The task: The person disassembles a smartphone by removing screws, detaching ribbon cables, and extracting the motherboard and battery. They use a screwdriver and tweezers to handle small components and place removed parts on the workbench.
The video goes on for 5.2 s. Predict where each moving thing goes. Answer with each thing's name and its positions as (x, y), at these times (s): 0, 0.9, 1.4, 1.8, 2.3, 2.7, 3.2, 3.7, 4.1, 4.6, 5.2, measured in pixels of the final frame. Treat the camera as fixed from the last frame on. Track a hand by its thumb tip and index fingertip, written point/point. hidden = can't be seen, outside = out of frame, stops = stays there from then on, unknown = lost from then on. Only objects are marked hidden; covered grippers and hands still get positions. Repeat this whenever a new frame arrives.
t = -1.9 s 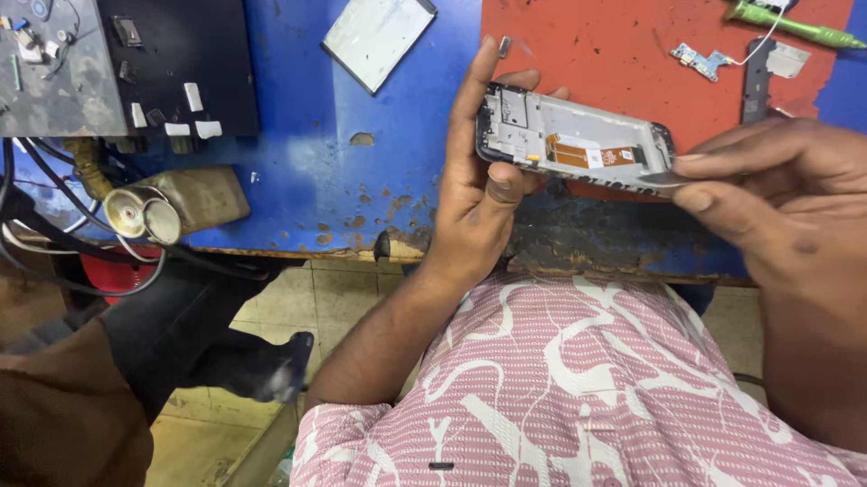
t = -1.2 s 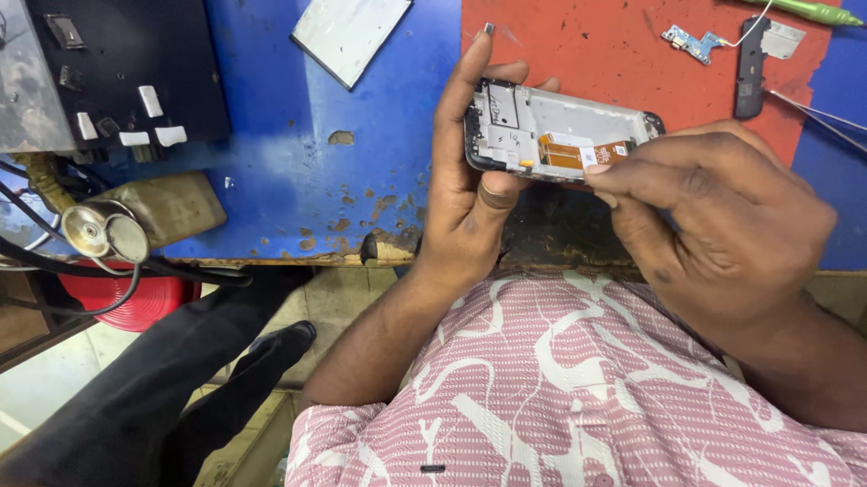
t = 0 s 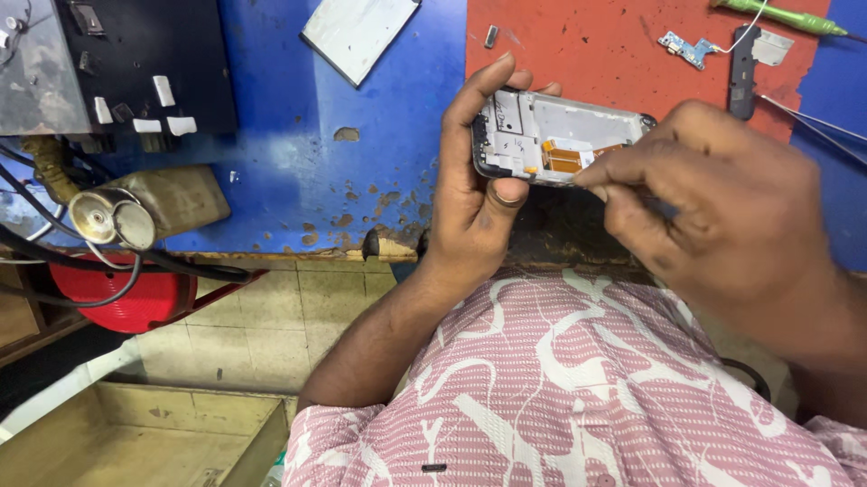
steel scalpel blade: (588, 187) (583, 185) (577, 186) (575, 187) (582, 183) (579, 183) (577, 177) (575, 176) (572, 174) (577, 181) (570, 177)
right hand: (608, 198)/(597, 169) (600, 191)/(585, 172) (601, 183)/(587, 172) (596, 187)/(585, 177) (595, 171)/(592, 157) (600, 179)/(590, 162) (607, 176)/(592, 152) (598, 171)/(586, 149) (595, 175)/(585, 154) (584, 191)/(592, 164) (573, 188)/(578, 151)

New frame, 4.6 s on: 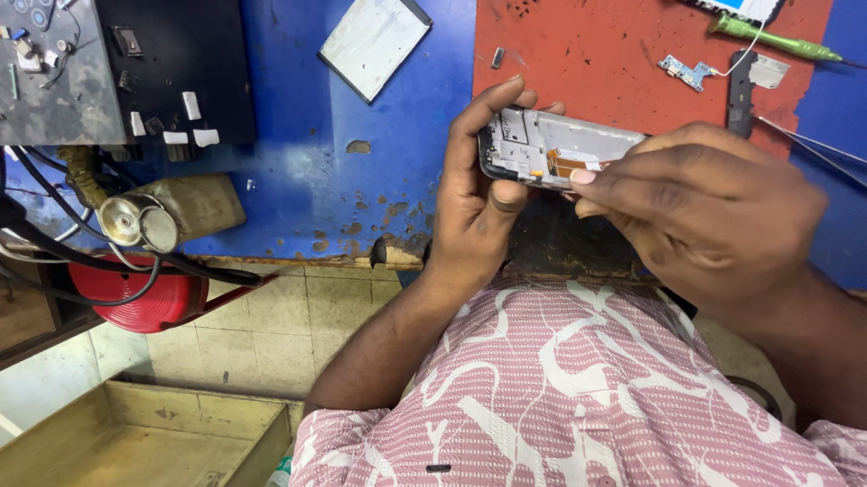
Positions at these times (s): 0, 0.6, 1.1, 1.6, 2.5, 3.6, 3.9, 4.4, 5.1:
phone display frame with orange ribbon cable: (569, 153) (569, 154) (570, 154) (571, 154) (583, 132) (587, 133) (585, 137) stops
steel scalpel blade: (576, 196) (569, 192) (564, 194) (565, 193) hidden outside stops
thin side-button flex strip: hidden hidden hidden hidden hidden (570, 178) (568, 182) (564, 187) (558, 194)
right hand: (583, 205)/(591, 181) (573, 202)/(578, 168) (565, 209)/(573, 174) (565, 209)/(574, 171) (849, 126)/(862, 128) (581, 183)/(602, 175) (577, 192)/(598, 186) (578, 220)/(560, 161) (574, 207)/(570, 175)

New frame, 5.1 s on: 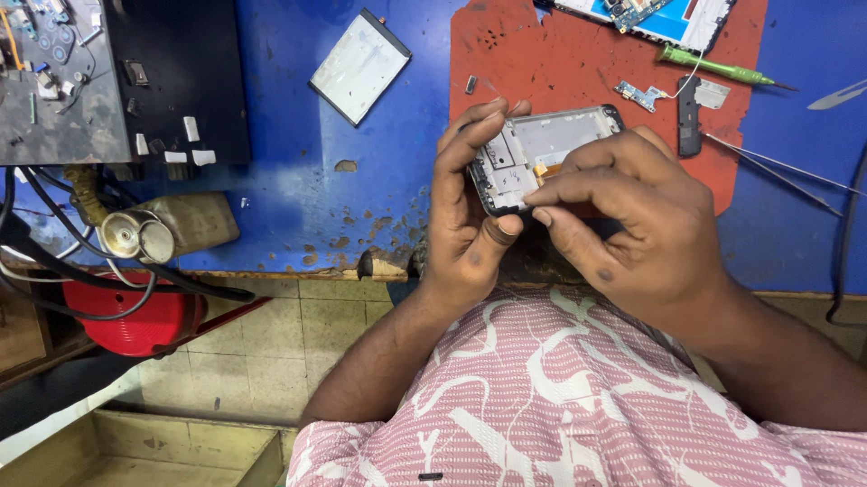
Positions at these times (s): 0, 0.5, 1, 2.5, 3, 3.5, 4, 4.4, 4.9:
phone display frame with orange ribbon cable: (549, 157) (546, 154) (550, 154) (550, 154) (552, 156) (527, 147) (494, 143) stops
thin side-button flex strip: (530, 207) (538, 198) (538, 206) (534, 209) (535, 212) (639, 176) (642, 177) (570, 219) (570, 215)
left hand: (518, 221)/(493, 130) (501, 220)/(481, 122) (504, 221)/(484, 123) (519, 218)/(490, 129) (515, 216)/(487, 125) (473, 195)/(440, 105) (454, 180)/(425, 105) (557, 230)/(547, 219) (546, 217)/(549, 218)
right hand: (546, 219)/(539, 190) (546, 211)/(568, 190) (546, 216)/(568, 203) (547, 226)/(540, 194) (545, 231)/(538, 196) (635, 185)/(665, 139) (658, 184)/(689, 152) (582, 231)/(605, 199) (595, 230)/(617, 180)

